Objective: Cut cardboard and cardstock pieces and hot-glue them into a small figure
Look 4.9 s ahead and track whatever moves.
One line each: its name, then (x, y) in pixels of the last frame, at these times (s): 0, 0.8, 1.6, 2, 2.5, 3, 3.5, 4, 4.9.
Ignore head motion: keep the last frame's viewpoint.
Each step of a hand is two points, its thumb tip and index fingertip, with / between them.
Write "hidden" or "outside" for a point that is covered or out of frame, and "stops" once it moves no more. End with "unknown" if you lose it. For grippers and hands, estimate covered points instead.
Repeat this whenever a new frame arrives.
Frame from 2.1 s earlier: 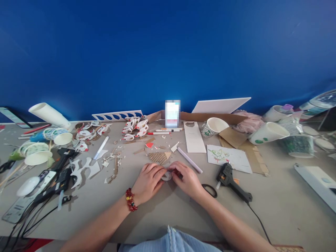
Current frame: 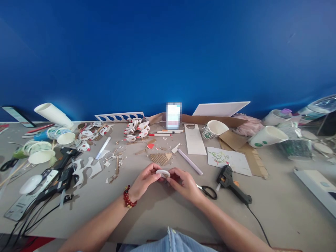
small white and cardboard figure: (163, 174) (162, 175) (167, 175) (167, 179) (168, 180) stops
left hand: (161, 173)/(162, 170) (163, 176)/(164, 173) (163, 179)/(167, 167) (165, 182)/(168, 169) (166, 185)/(169, 170) (167, 185)/(169, 173) (164, 183)/(169, 175) (165, 183)/(169, 174) (161, 176)/(165, 170)
right hand: (168, 178)/(167, 178) (170, 178)/(168, 179) (169, 180)/(169, 174) (182, 165)/(181, 160) (190, 163)/(189, 160) (178, 166)/(176, 163) (163, 158)/(163, 162) (175, 135)/(173, 138) (172, 135)/(172, 131)

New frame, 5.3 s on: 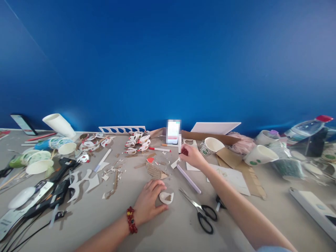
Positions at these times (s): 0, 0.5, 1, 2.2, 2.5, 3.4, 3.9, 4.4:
white marker with black tip: (180, 144) (178, 184) (216, 174) (178, 196) stops
left hand: (167, 205)/(167, 190) (164, 195)/(163, 197) (154, 194)/(148, 213) (164, 201)/(163, 195) stops
right hand: (181, 156)/(180, 154) (167, 186)/(167, 188) (202, 175)/(203, 179) (169, 195)/(168, 198) (169, 195)/(168, 198) stops

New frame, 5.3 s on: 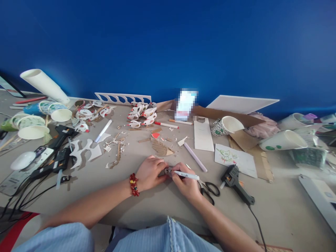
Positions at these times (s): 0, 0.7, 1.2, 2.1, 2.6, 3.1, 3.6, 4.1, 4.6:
white marker with black tip: (185, 175) (185, 175) (184, 174) (186, 175) (185, 175) (198, 178) (194, 174) (187, 177) (186, 178)
left hand: (168, 175)/(166, 170) (168, 175)/(167, 170) (167, 175)/(167, 170) (168, 175)/(167, 170) (168, 175)/(167, 170) (171, 175)/(168, 168) (169, 172)/(167, 165) (170, 176)/(170, 168) (171, 179)/(172, 164)
right hand: (174, 173)/(173, 174) (175, 173)/(173, 175) (174, 173)/(173, 176) (175, 174)/(175, 177) (175, 173)/(174, 176) (186, 166)/(182, 161) (181, 167)/(180, 159) (176, 177)/(175, 159) (171, 179)/(175, 161)

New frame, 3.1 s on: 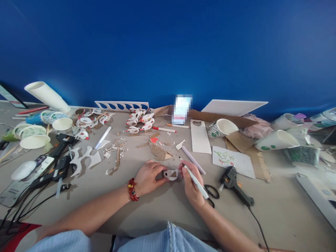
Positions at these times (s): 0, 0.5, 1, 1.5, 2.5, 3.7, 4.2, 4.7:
small white and cardboard figure: (171, 174) (169, 171) (171, 177) (170, 176) (169, 175) (166, 175) stops
white marker with black tip: (195, 181) (191, 177) (185, 180) (184, 181) (183, 182) (184, 181) (191, 180) (189, 177)
left hand: (170, 179)/(167, 172) (168, 176)/(165, 169) (168, 180)/(168, 171) (169, 183)/(169, 168) (165, 179)/(165, 172) (166, 180)/(165, 171) (162, 180)/(163, 173) (161, 180)/(163, 173)
right hand: (184, 170)/(180, 164) (179, 171)/(178, 163) (174, 180)/(173, 163) (169, 183)/(173, 165) (168, 182)/(171, 166) (170, 179)/(171, 167) (178, 172)/(175, 169) (176, 175)/(174, 177)

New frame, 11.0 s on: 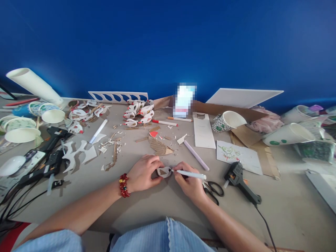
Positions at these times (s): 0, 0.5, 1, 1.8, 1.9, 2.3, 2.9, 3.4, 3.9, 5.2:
white marker with black tip: (190, 174) (189, 174) (189, 174) (189, 174) (189, 174) (189, 174) (189, 174) (198, 175) (193, 179) (191, 179)
right hand: (176, 171)/(174, 174) (176, 172)/(174, 175) (176, 172)/(174, 175) (176, 171)/(174, 174) (176, 171)/(174, 174) (177, 172)/(174, 174) (176, 172)/(175, 174) (181, 170)/(179, 173) (179, 168)/(175, 161) (180, 172)/(175, 165)

